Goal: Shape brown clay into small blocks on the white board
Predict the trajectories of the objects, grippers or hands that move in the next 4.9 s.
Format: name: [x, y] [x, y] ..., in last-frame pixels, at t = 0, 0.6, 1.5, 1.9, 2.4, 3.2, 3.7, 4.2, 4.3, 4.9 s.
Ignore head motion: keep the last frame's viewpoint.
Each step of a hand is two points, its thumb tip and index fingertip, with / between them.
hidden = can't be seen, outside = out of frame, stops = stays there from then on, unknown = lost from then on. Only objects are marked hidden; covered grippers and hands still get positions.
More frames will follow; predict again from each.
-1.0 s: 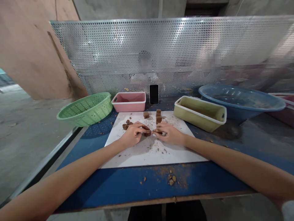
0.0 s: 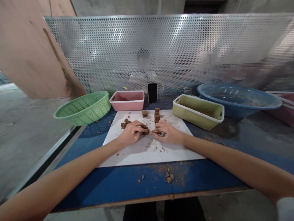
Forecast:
dark metal scraper blade: [143, 127] [143, 127] [143, 127] [143, 128] [141, 128] [139, 129] [139, 129] [139, 129] [139, 129] [131, 126]
left hand: [139, 130]/[149, 133] [139, 130]/[149, 133] [138, 130]/[149, 133] [138, 130]/[149, 132] [137, 133]/[148, 124] [148, 137]/[148, 124] [148, 137]/[146, 125] [148, 136]/[146, 125] [148, 136]/[146, 125] [134, 124]/[140, 124]

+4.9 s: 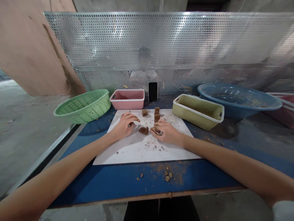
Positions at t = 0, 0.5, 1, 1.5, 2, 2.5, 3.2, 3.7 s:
dark metal scraper blade: [130, 125] [138, 131] stops
left hand: [134, 123]/[140, 123] [147, 134]/[147, 131] stops

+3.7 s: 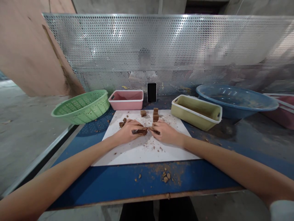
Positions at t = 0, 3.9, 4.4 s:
right hand: [150, 131]/[151, 134] [159, 112]/[150, 137] [150, 136]/[150, 138]

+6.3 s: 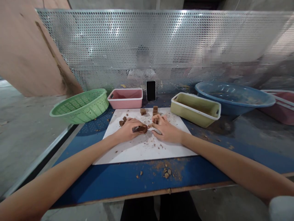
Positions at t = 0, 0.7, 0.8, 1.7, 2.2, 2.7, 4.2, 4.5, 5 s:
left hand: [146, 133]/[146, 129] [147, 132]/[144, 118] [149, 133]/[144, 122] [145, 133]/[145, 123] [145, 133]/[144, 122] stops
right hand: [152, 131]/[150, 129] [154, 127]/[151, 126] [154, 127]/[151, 127] [154, 129]/[151, 129] [152, 131]/[147, 128] [152, 130]/[145, 126] [148, 135]/[146, 130] [147, 135]/[146, 131] [149, 132]/[149, 133]

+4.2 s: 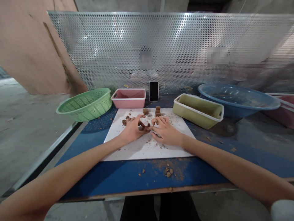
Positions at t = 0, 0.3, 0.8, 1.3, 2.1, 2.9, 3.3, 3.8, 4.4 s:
dark metal scraper blade: [141, 128] [141, 128] [140, 128] [129, 120] [134, 124] [142, 129] stops
clay-smeared silver blade: [156, 134] [156, 134] [157, 132] [159, 131] [161, 129] [157, 130] stops
left hand: [149, 131]/[146, 118] [149, 130]/[146, 118] [149, 132]/[146, 119] [134, 120]/[134, 119] [139, 125]/[142, 124] [149, 129]/[149, 128] stops
right hand: [150, 134]/[148, 130] [150, 134]/[148, 130] [151, 132]/[152, 132] [153, 129]/[153, 130] [154, 127]/[154, 129] [154, 129]/[155, 130] [154, 129]/[155, 130] [154, 129]/[153, 129] [153, 130]/[152, 130]

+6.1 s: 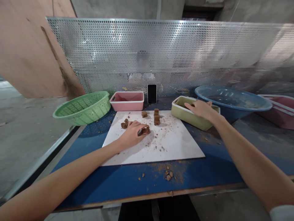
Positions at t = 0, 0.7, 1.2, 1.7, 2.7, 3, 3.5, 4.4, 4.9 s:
left hand: [147, 133]/[148, 129] [148, 132]/[148, 130] [148, 133]/[148, 130] [139, 131]/[150, 124] [140, 131]/[150, 128] stops
right hand: [184, 103]/[188, 108] [153, 133]/[152, 133] [154, 131]/[151, 131] [155, 130]/[155, 133] [155, 129]/[153, 130] [155, 128]/[154, 130] [155, 128]/[154, 130] [153, 133]/[151, 130] [153, 131]/[153, 130]

